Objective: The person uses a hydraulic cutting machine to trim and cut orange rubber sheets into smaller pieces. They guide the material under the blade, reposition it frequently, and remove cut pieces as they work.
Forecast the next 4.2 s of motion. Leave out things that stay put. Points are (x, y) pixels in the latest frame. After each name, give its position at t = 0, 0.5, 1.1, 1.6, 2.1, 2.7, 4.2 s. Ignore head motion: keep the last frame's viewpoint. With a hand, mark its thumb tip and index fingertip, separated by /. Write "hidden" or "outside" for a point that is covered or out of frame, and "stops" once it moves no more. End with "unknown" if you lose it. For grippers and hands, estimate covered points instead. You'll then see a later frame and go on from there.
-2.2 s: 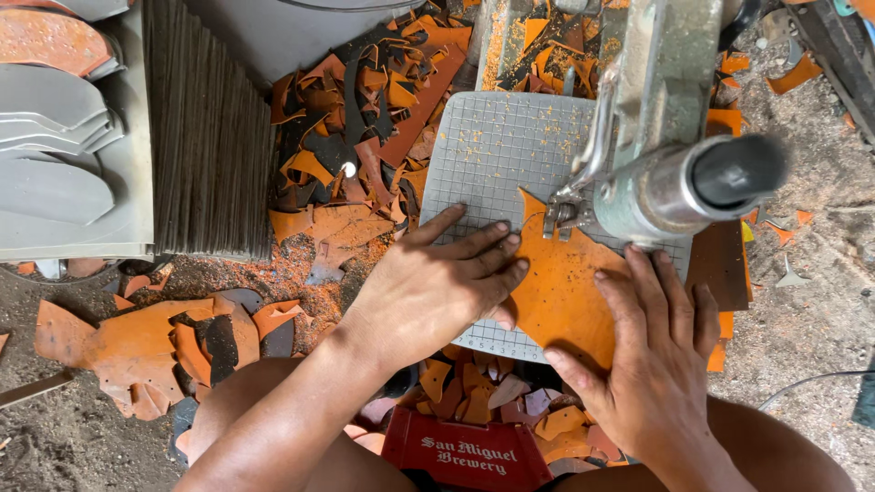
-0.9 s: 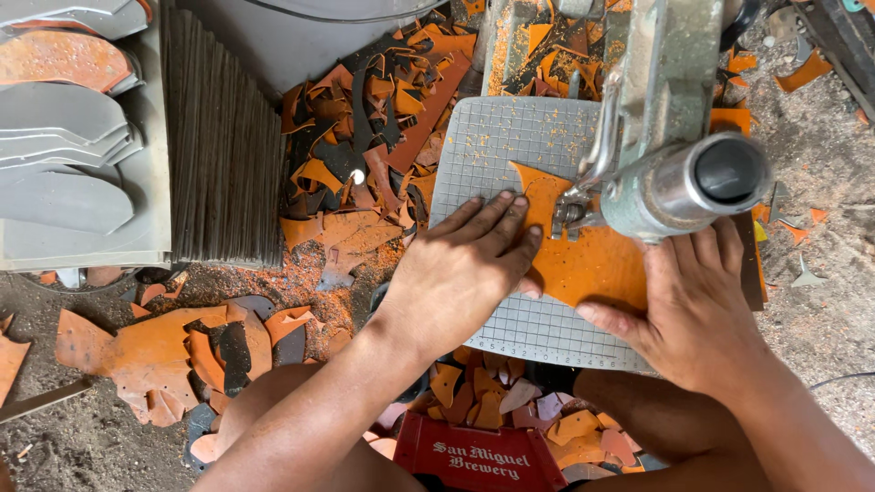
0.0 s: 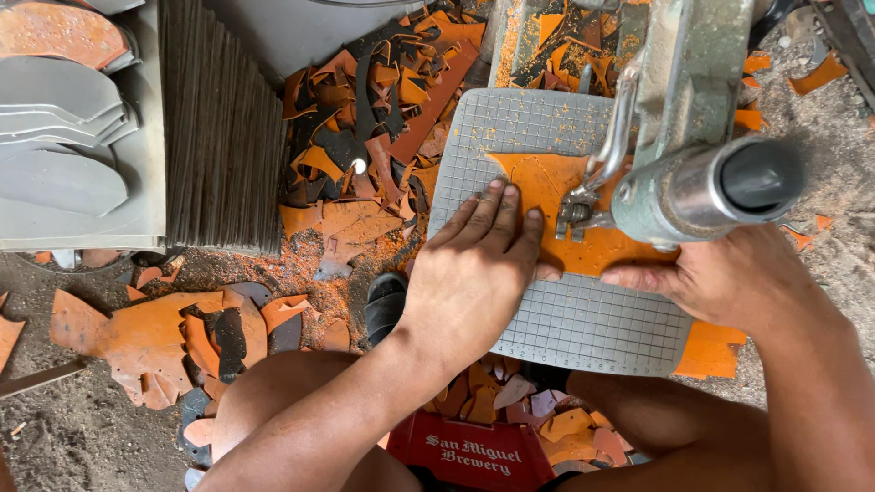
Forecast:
orange rubber sheet: (581, 219) (568, 201) (561, 184) (552, 166) (546, 154) (548, 132) (630, 288)
left hand: (553, 271)/(529, 215) (555, 262)/(520, 211) (489, 254)/(507, 216) (482, 241)/(493, 216) (483, 245)/(496, 217) (512, 243)/(503, 217) (501, 257)/(499, 219)
right hand: (607, 286)/(641, 223) (614, 263)/(645, 221) (618, 233)/(631, 206) (644, 205)/(656, 172) (636, 187)/(646, 153) (634, 177)/(644, 142) (606, 291)/(686, 208)

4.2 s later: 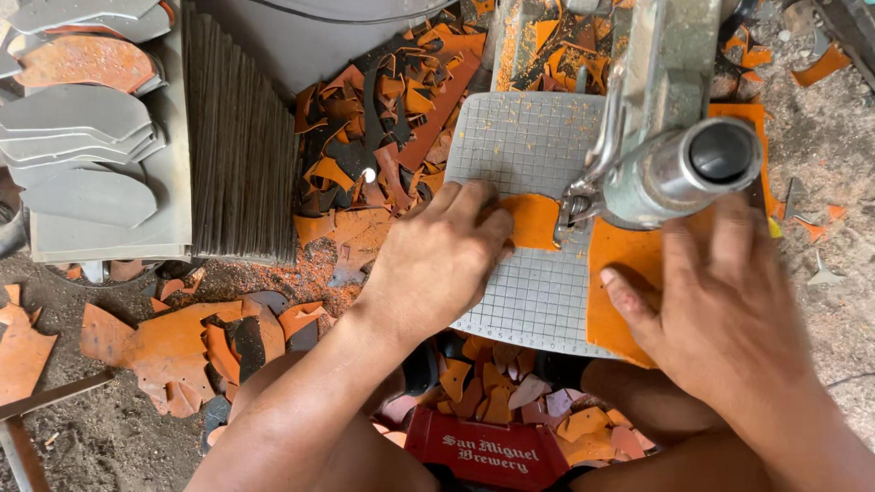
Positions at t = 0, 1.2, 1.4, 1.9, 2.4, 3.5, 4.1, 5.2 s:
orange rubber sheet: (632, 280) (599, 285) (599, 284) (619, 303) (617, 259) (616, 242) (617, 249) (609, 262)
small curved orange rubber offcut: (526, 221) (534, 209) (534, 207) (515, 355) (485, 432) stops
left hand: (506, 253)/(503, 218) (532, 248)/(531, 218) (534, 246)/(529, 217) (511, 349)/(492, 323) (543, 321)/(552, 250) (550, 309)/(540, 227) (551, 304)/(541, 227) (548, 302)/(538, 229)
right hand: (608, 284)/(682, 201) (564, 312)/(613, 227) (566, 307)/(615, 224) (578, 347)/(649, 223) (594, 308)/(616, 223) (577, 265)/(611, 210) (574, 274)/(623, 193) (565, 296)/(647, 199)

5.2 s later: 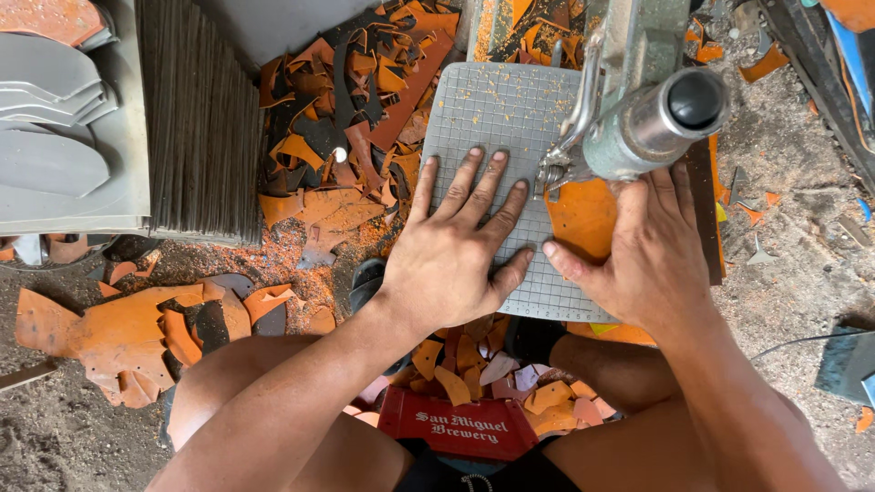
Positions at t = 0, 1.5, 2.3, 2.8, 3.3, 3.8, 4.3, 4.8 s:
orange rubber sheet: (585, 219) (562, 261) (554, 257) (554, 250) (561, 242) (562, 227) (562, 214) (557, 198)
left hand: (527, 257)/(518, 186) (548, 331)/(509, 260) (557, 322)/(531, 251) (557, 308)/(535, 242) (560, 299)/(536, 231) (558, 283)/(531, 208) (552, 265)/(517, 185) (541, 248)/(519, 166)
right hand: (543, 254)/(622, 157) (600, 325)/(606, 258) (601, 309)/(599, 251) (604, 302)/(598, 244) (602, 290)/(600, 233) (603, 272)/(601, 219) (593, 264)/(600, 207) (584, 253)/(599, 198)

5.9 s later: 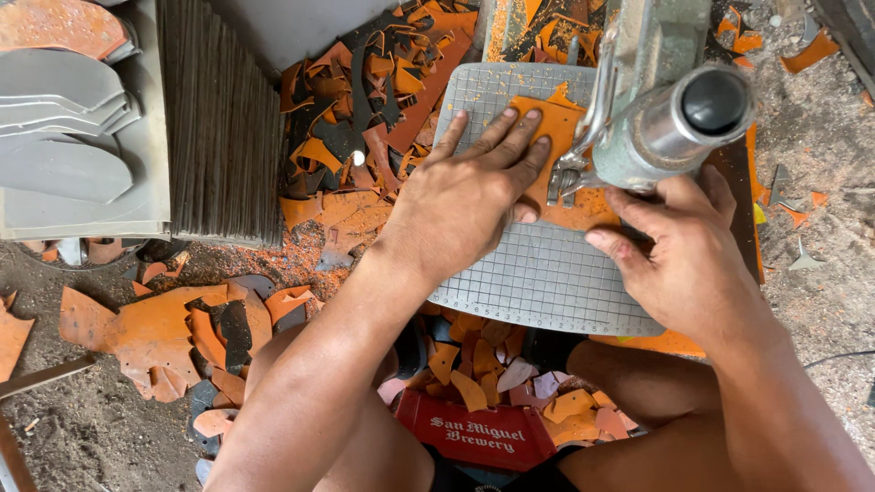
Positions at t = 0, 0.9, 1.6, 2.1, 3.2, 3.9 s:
orange rubber sheet: (563, 167) (567, 137) (571, 140) (579, 149) (586, 214) (578, 205)
left hand: (529, 219)/(543, 142) (535, 182)/(545, 109) (541, 160)/(561, 101) (548, 154)/(560, 83) (527, 284)/(513, 266) (526, 290)/(510, 280)
right hand: (590, 243)/(610, 198) (581, 258)/(613, 220) (554, 260)/(603, 217) (592, 241)/(619, 192) (569, 264)/(603, 183) (578, 254)/(598, 199)

